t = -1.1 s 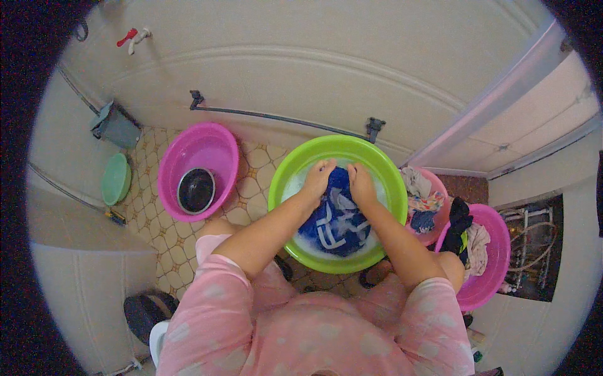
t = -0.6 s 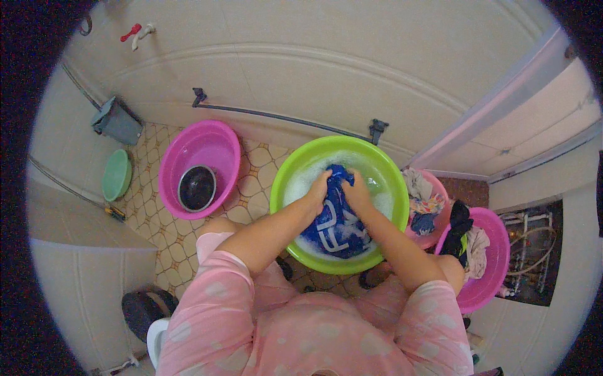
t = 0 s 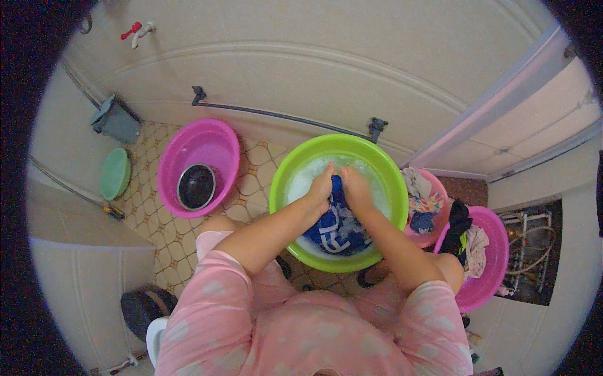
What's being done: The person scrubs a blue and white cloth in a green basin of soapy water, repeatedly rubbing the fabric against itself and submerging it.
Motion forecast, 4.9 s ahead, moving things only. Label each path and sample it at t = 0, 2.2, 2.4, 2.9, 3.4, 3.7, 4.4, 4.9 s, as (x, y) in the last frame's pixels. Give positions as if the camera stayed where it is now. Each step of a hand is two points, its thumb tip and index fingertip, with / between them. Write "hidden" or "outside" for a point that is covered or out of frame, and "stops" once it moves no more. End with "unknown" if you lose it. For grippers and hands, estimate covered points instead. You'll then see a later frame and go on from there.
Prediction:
blue and white cloth: (335, 218) (332, 212) (329, 211) (321, 199) (332, 189) (325, 202) (334, 194) (319, 212)
left hand: (333, 165)/(342, 172) (348, 207)/(354, 183) (337, 195)/(336, 182) (325, 172)/(332, 163) (315, 160)/(317, 150) (319, 171)/(328, 158) (306, 157)/(316, 147) (317, 180)/(324, 170)
right hand: (339, 179)/(343, 174) (355, 189)/(358, 180) (359, 199)/(362, 188) (341, 191)/(341, 180) (369, 162)/(374, 158) (349, 176)/(350, 177) (383, 164)/(387, 163) (339, 192)/(345, 182)

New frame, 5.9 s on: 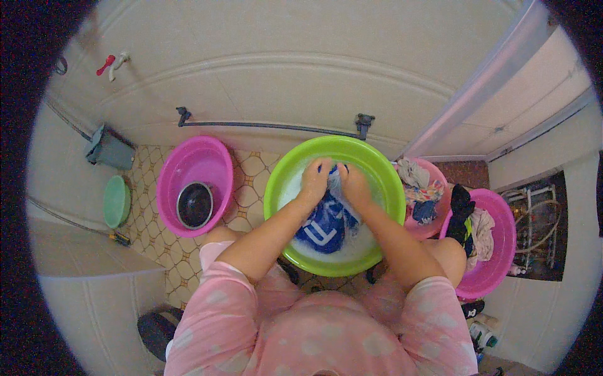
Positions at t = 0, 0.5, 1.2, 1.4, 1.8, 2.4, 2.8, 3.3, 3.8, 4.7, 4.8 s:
left hand: (329, 164)/(328, 162) (340, 183)/(329, 173) (329, 170)/(342, 177) (329, 174)/(341, 178) (330, 176)/(326, 168) (323, 168)/(333, 177) (332, 167)/(346, 173) (322, 178)/(323, 168) (322, 160)/(333, 169) (326, 188)/(329, 177) (325, 184)/(330, 179)
right hand: (338, 169)/(342, 168) (344, 179)/(351, 172) (326, 178)/(332, 180) (335, 171)/(335, 177) (335, 183)/(341, 177) (327, 181)/(330, 178) (329, 179)/(336, 174) (341, 186)/(352, 178) (324, 185)/(329, 180) (339, 189)/(347, 173) (341, 195)/(347, 180)

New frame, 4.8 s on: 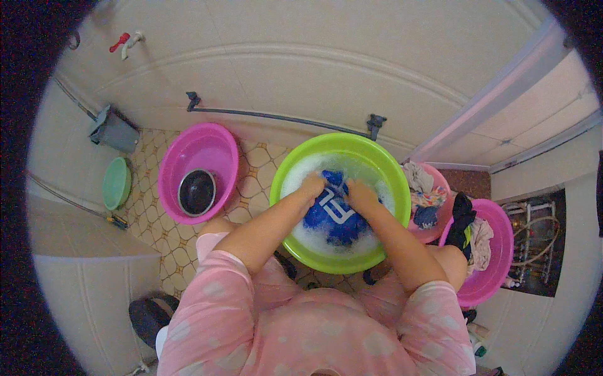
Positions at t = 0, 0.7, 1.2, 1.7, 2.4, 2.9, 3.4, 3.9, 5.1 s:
blue and white cloth: (335, 211) (322, 216) (333, 210) (329, 208) (326, 209) (332, 197) (333, 206) (328, 204) (333, 211)
left hand: (328, 183)/(332, 179) (322, 164)/(334, 176) (332, 172)/(333, 169) (334, 165)/(340, 170) (316, 155)/(328, 161) (303, 148)/(318, 152) (323, 190)/(329, 172) (329, 160)/(330, 156) (329, 182)/(326, 173)
right hand: (342, 195)/(349, 181) (312, 198)/(318, 195) (342, 179)/(351, 181) (333, 182)/(337, 173) (337, 169)/(339, 169) (357, 172)/(349, 169) (339, 187)/(347, 170) (330, 177)/(337, 171) (343, 183)/(354, 178)

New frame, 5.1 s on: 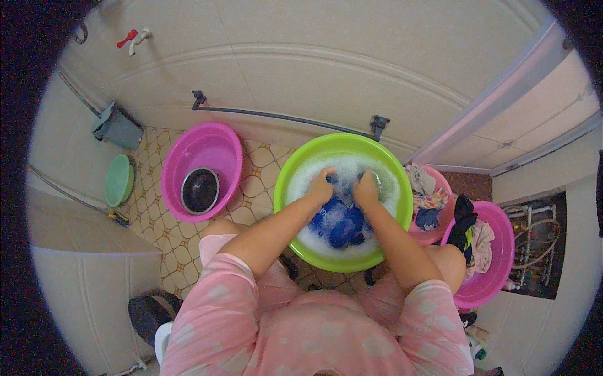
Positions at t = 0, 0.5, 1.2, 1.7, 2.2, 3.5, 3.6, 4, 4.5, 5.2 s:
blue and white cloth: (339, 213) (329, 219) (339, 217) (329, 214) (339, 215) (341, 198) (342, 201) (338, 213) (333, 223) (338, 205)
left hand: (336, 184)/(333, 175) (334, 163)/(342, 169) (334, 186)/(335, 173) (333, 163)/(344, 173) (333, 164)/(345, 172) (325, 160)/(323, 156) (330, 172)/(324, 153) (330, 174)/(329, 167) (337, 163)/(346, 171) (325, 155)/(344, 163)
right hand: (349, 185)/(361, 180) (320, 197)/(326, 191) (344, 193)/(349, 184) (326, 187)/(332, 184) (347, 173)/(351, 173) (371, 174)/(367, 161) (366, 174)/(368, 160) (355, 187)/(357, 179) (323, 200)/(326, 196) (363, 169)/(364, 163)

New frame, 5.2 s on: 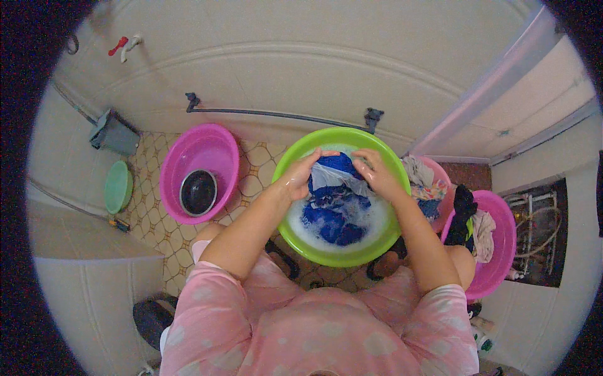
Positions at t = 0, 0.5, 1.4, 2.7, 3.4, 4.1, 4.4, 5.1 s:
blue and white cloth: (336, 198) (340, 202) (341, 208) (333, 221) (342, 202) (338, 185) stops
left hand: (321, 149)/(341, 156) (337, 174)/(338, 167) (335, 177)/(334, 166) (338, 157)/(348, 165) (340, 154)/(354, 158) (326, 146)/(332, 141) (325, 151)/(335, 141) (323, 143)/(336, 144)
right hand: (359, 161)/(361, 155) (371, 160)/(359, 165) (356, 182)/(362, 176) (335, 178)/(335, 172) (353, 157)/(354, 158) (357, 164)/(358, 145) (362, 167)/(361, 143) (362, 154)/(361, 154)

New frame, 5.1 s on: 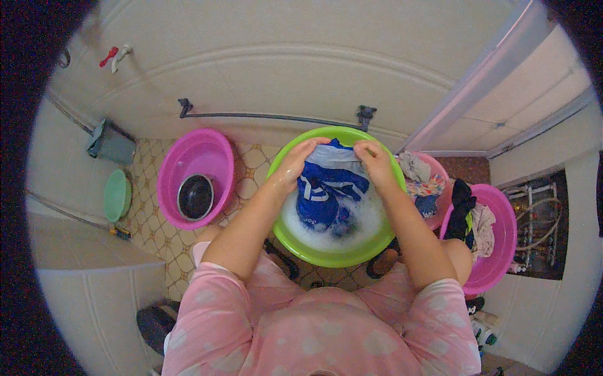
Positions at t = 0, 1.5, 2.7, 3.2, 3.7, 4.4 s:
blue and white cloth: (331, 185) (334, 199) (328, 204) (335, 202) (332, 192) (325, 209)
left hand: (316, 141)/(329, 142) (330, 171)/(327, 162) (336, 167)/(335, 170) (342, 190)/(343, 181) (321, 164)/(317, 152) (324, 156)/(330, 162)
right hand: (356, 150)/(355, 151) (351, 177)/(353, 167) (338, 196)/(336, 187) (350, 176)/(350, 172) (356, 157)/(356, 151) (328, 177)/(333, 170)

